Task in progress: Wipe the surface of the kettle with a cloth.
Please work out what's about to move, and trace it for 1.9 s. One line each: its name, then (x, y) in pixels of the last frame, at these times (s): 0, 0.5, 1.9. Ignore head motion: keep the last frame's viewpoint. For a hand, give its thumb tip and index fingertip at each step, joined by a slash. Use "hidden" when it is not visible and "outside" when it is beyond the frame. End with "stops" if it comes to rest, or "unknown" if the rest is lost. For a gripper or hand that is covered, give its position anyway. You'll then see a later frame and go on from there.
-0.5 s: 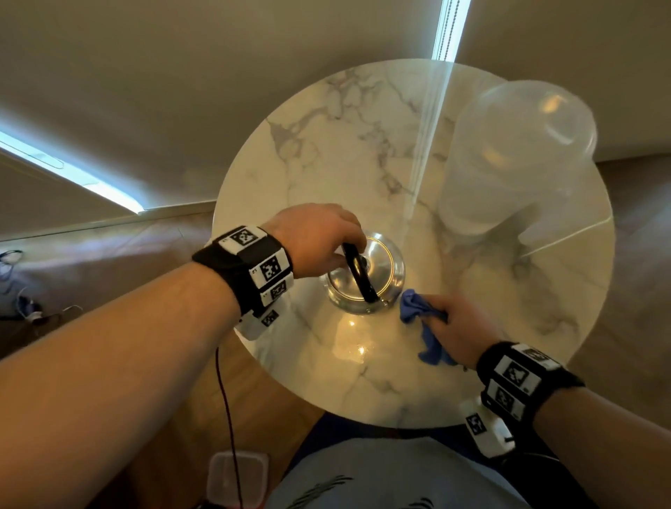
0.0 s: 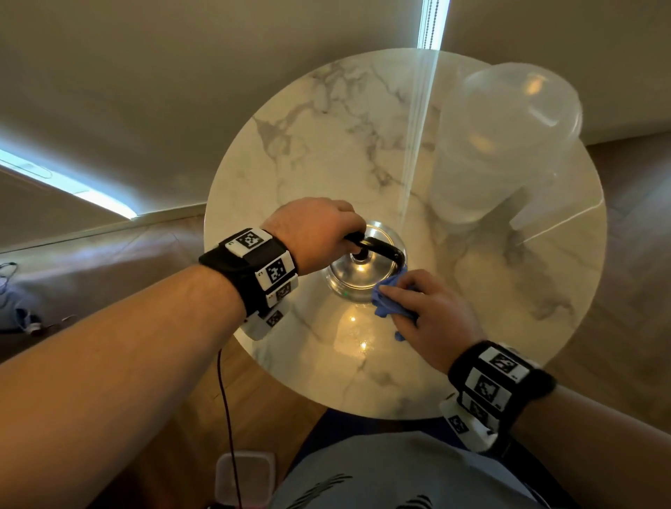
steel kettle with black handle: (365, 262) (358, 241) (381, 186)
blue cloth: (393, 301) (395, 303) (549, 279)
left hand: (357, 243)/(361, 231) (353, 208)/(350, 201) (527, 308)/(530, 291)
right hand: (394, 312)/(381, 294) (400, 310)/(387, 295) (576, 286)/(580, 275)

